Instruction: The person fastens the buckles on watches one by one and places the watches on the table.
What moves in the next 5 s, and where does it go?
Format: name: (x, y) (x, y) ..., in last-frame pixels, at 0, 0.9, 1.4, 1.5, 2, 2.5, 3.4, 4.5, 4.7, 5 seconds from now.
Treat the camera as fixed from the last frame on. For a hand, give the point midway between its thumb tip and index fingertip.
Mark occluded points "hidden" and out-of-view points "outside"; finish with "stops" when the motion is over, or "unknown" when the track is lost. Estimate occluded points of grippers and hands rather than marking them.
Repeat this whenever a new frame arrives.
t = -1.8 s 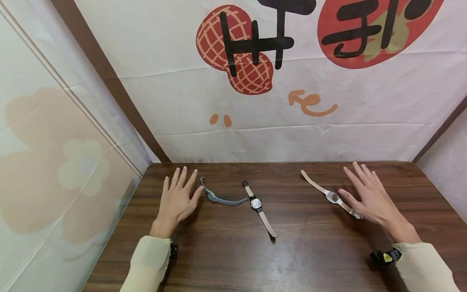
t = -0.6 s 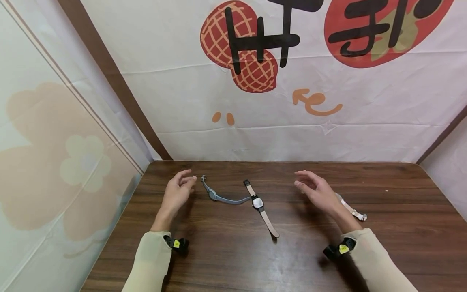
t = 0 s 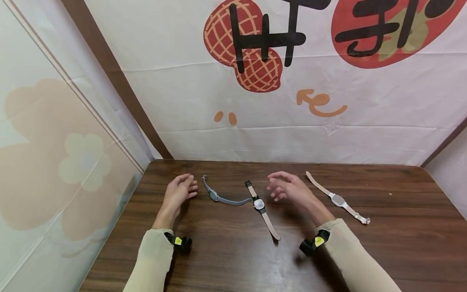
blue-strap wristwatch: (215, 196) (215, 196) (215, 195) (215, 196) (215, 196) (214, 196) (224, 195) (259, 189) (261, 191) (264, 193)
left hand: (182, 175) (187, 175) (191, 176) (191, 176) (192, 177) (190, 179) (198, 178) (227, 174) (230, 175) (234, 178)
right hand: (259, 179) (235, 192) (233, 199) (233, 199) (234, 201) (234, 202) (248, 191) (284, 176) (286, 176) (289, 177)

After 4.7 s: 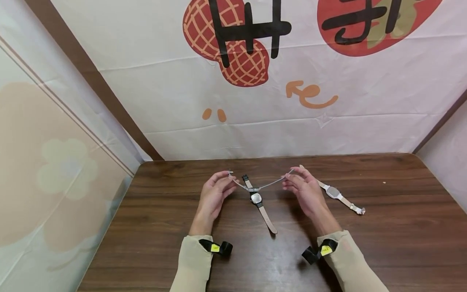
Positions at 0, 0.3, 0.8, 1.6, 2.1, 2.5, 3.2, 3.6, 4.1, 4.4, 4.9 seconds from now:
blue-strap wristwatch: (254, 190) (257, 191) (260, 193) (262, 195) (261, 193) (262, 193) (261, 195) (261, 196) (263, 199) (262, 202) (263, 204)
left hand: (222, 175) (226, 177) (230, 178) (234, 175) (235, 175) (235, 174) (236, 174) (237, 174) (242, 174) stops
right hand: (279, 172) (281, 173) (284, 172) (278, 168) (277, 171) (276, 169) (273, 172) (272, 172) (269, 174) (266, 177) (262, 181)

